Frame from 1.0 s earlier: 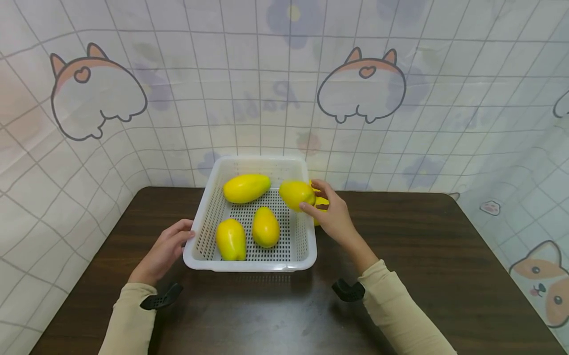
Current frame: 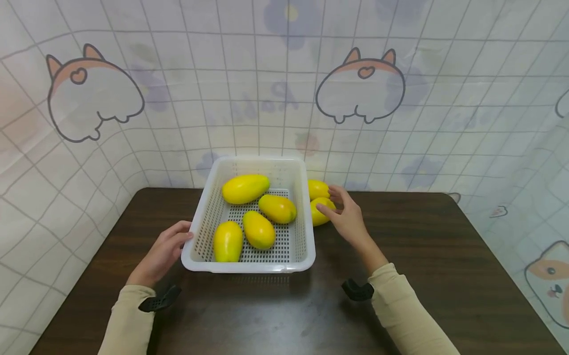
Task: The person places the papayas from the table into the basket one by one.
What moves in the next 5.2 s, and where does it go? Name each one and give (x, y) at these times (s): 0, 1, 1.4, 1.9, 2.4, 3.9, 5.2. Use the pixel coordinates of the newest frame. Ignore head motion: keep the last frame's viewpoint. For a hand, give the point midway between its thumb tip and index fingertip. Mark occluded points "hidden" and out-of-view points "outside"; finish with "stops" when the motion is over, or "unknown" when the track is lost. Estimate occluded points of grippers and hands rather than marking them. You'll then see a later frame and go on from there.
right hand: (321, 195) (325, 203) (325, 205) (325, 205) (325, 204) (326, 204) (336, 196)

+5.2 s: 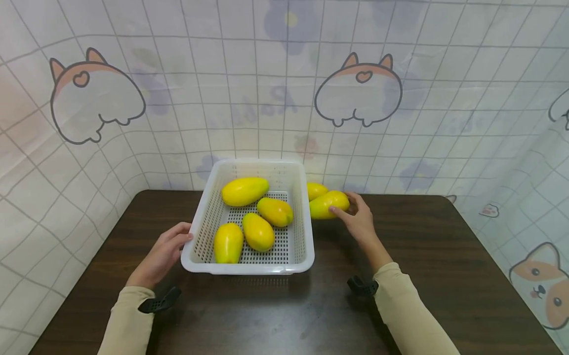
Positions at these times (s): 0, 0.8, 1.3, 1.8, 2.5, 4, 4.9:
yellow papaya with a green tip: (328, 205) (331, 197) (323, 197) (314, 200) (298, 213) (272, 245) (272, 245)
right hand: (335, 198) (339, 192) (332, 190) (323, 191) (308, 198) (304, 204) (315, 198)

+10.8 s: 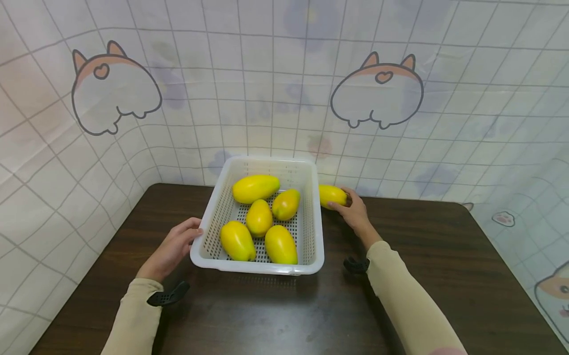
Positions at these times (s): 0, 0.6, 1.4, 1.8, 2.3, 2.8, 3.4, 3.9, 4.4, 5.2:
yellow papaya with a green tip: (333, 196) (335, 197) (339, 193) (339, 189) (339, 184) (336, 180) (329, 179) (323, 182) (318, 186) (312, 191)
right hand: (333, 194) (339, 195) (344, 192) (345, 188) (344, 184) (343, 180) (336, 179) (331, 180) (329, 181) (322, 184)

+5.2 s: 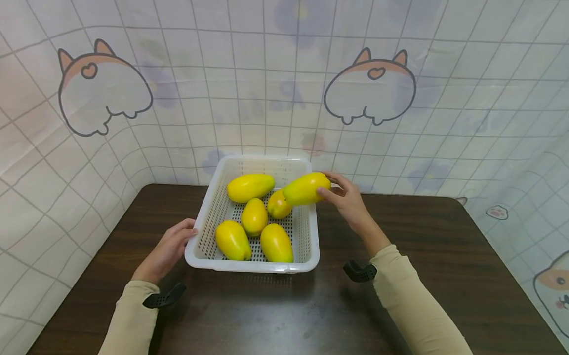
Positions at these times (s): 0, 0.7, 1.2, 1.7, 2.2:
yellow papaya with a green tip: (307, 189) (303, 196) (296, 207) (278, 228) (278, 228)
right hand: (317, 181) (311, 184) (305, 186) (307, 186) (311, 188)

